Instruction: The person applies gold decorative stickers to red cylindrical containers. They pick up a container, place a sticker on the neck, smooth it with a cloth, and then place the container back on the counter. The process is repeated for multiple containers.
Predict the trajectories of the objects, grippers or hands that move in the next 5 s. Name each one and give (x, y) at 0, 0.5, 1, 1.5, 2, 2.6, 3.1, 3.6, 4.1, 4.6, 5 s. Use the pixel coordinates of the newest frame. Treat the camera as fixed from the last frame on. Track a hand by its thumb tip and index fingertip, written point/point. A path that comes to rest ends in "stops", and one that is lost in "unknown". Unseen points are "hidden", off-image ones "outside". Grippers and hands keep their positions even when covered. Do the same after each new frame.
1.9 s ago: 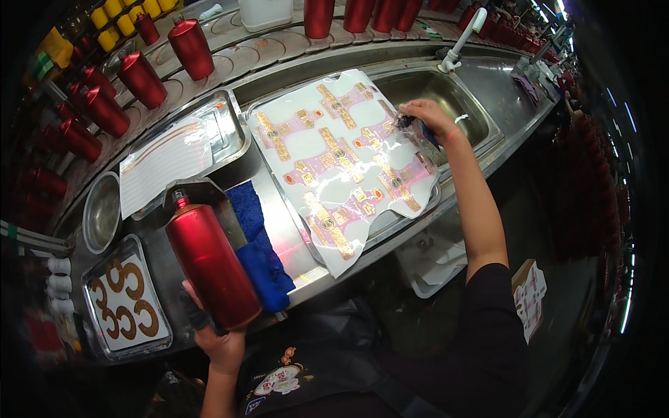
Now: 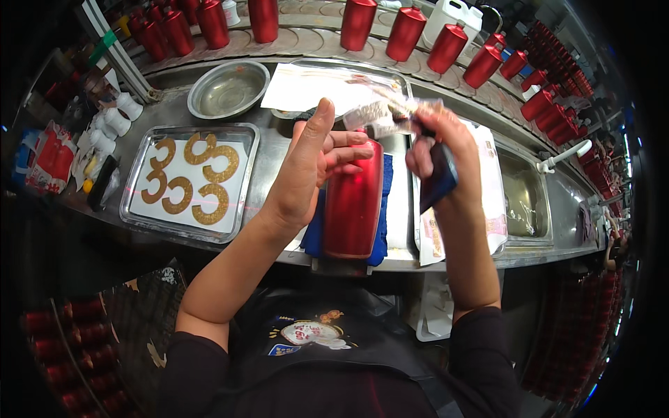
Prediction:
clear decal with gold lettering: (378, 115) (354, 191) (351, 198) stops
blue squeegee card: (438, 178) (394, 272) (391, 281) (399, 274) hidden hidden hidden hidden hidden hidden hidden
left hand: (323, 108)/(337, 130) (323, 219)/(308, 193) (322, 226)/(306, 207) (310, 216)/(282, 183) (327, 221)/(302, 184) (329, 217)/(303, 179) (351, 227)/(352, 178) stops
right hand: (424, 112)/(421, 120) (386, 220)/(384, 226) (381, 233)/(382, 234) (393, 231)/(401, 210) (365, 238)/(372, 190) (356, 235)/(362, 186) (359, 224)/(363, 176) stops

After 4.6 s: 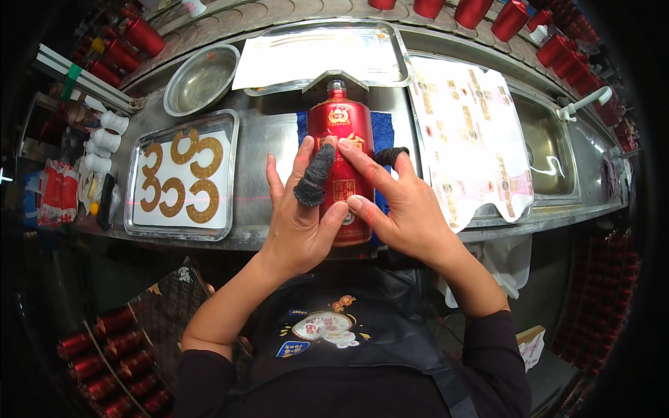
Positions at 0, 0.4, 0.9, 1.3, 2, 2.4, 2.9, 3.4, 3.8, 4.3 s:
left hand: (343, 208)/(332, 150) (344, 203)/(331, 145) (344, 199)/(330, 143) (344, 198)/(330, 140) (333, 212)/(315, 146) (339, 216)/(327, 153) (340, 214)/(324, 151) (342, 211)/(328, 149) (343, 213)/(324, 147) (350, 231)/(304, 159)
right hand: (358, 204)/(352, 148) (358, 201)/(354, 143) (356, 195)/(352, 138) (359, 193)/(353, 133) (363, 213)/(362, 151) (359, 206)/(356, 146) (363, 210)/(360, 145) (357, 213)/(353, 146) (372, 200)/(373, 141) (394, 211)/(401, 172)

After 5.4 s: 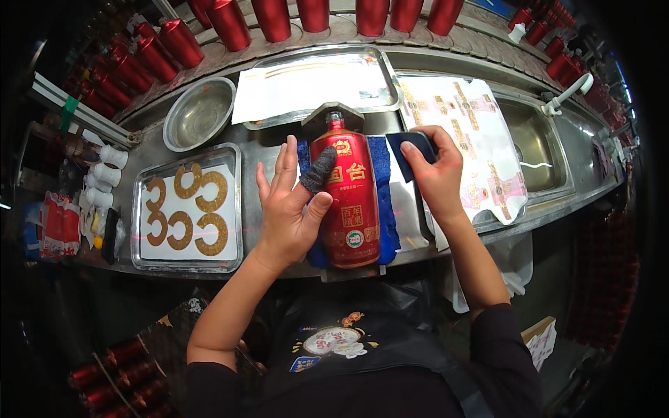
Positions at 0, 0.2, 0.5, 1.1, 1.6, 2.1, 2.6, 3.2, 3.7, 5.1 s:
clear decal with gold lettering: (350, 205) (350, 205) (350, 205) (350, 205) (344, 196) (341, 196) (366, 197) (370, 192) (364, 198) (325, 201)
blue squeegee card: (410, 153) (404, 178) (414, 190) (368, 126) (373, 231) (398, 231) (359, 250) (350, 241) (378, 267) (380, 264)
left hand: (333, 195)/(330, 163) (342, 173)/(338, 147) (348, 228)/(355, 198) (296, 181)/(297, 167) (334, 245)/(320, 207) (350, 265)/(322, 212) (360, 249)/(339, 206) (355, 251)/(314, 199) (356, 257)/(312, 201) (339, 254)/(320, 205)
right hand: (397, 148)/(404, 137) (403, 176)/(410, 158) (411, 184)/(420, 162) (357, 141)/(365, 128) (377, 224)/(389, 200) (397, 213)/(402, 208) (352, 252)/(351, 241) (354, 260)/(343, 248) (383, 260)/(383, 250) (385, 247)/(384, 247)

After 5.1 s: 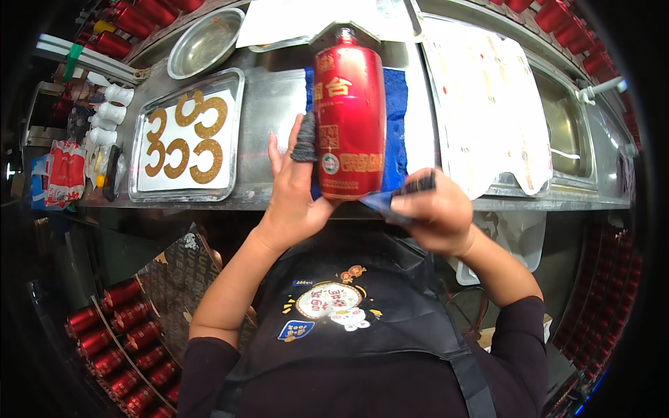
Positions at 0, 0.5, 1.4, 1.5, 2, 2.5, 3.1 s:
clear decal with gold lettering: (330, 125) (330, 122) (360, 119) (370, 120) (374, 117) (348, 123) (334, 123)
blue squeegee card: (387, 205) (366, 180) (388, 202) (387, 196) hidden hidden hidden
left hand: (343, 192)/(325, 131) (341, 189)/(324, 133) (363, 186)/(324, 125) (365, 186)/(329, 126) (351, 179)/(317, 129) (361, 210)/(322, 119) (310, 77)/(316, 45)
right hand: (396, 186)/(394, 184) (381, 180)/(390, 169) (390, 198)/(395, 168) (385, 195)/(390, 162) (350, 210)/(336, 191) (369, 139)/(352, 109) (370, 114)/(369, 90)

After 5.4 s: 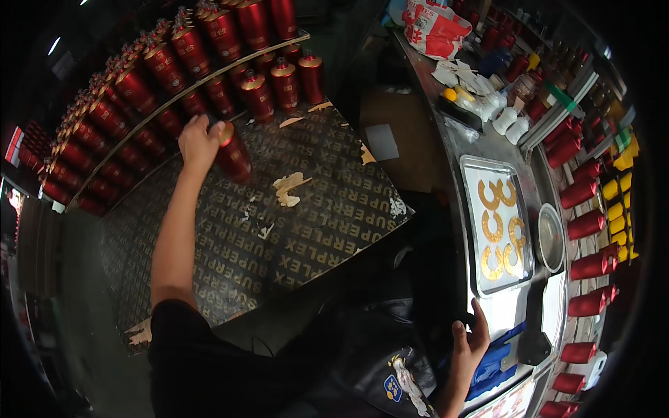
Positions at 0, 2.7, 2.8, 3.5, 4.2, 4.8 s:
red bottle: hidden (536, 317) (534, 317) (544, 339) (524, 331) (527, 330)
left hand: (221, 124)/(208, 129) (569, 277)/(560, 294) (569, 275)/(561, 291) (532, 358)/(558, 318) (483, 166)/(480, 145) (492, 158)/(489, 152)
right hand: (457, 321)/(474, 302) (502, 379)/(534, 363) (501, 379)/(531, 363) (511, 338)/(539, 332) (495, 348)/(520, 333) (497, 347)/(522, 332)

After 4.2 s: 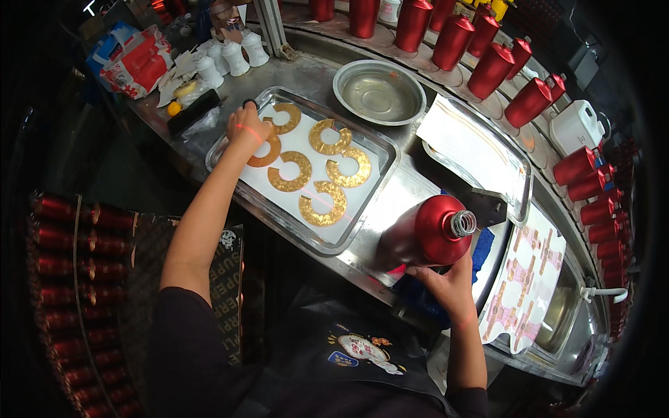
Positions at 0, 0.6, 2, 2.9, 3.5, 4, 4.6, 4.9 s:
blue squeegee card: hidden hidden hidden hidden (404, 348) (435, 314) (465, 272) (464, 277)
gold C-shaped sticker: (283, 117) (279, 108) (274, 109) (269, 92) (375, 317) (456, 239) (444, 231) (444, 230)
left hand: (267, 122)/(250, 111) (264, 110)/(256, 109) (265, 111)/(256, 109) (278, 77)/(268, 77) (353, 285)/(366, 234) (425, 224)/(411, 214) (435, 231)/(431, 196) (430, 224)/(430, 194)
right hand: (410, 271)/(435, 225) (408, 271)/(434, 225) (246, 146)/(260, 131) (253, 224)/(248, 205) (391, 304)/(385, 283) (474, 234)/(486, 200) (456, 237)/(466, 202) (462, 232)/(465, 200)

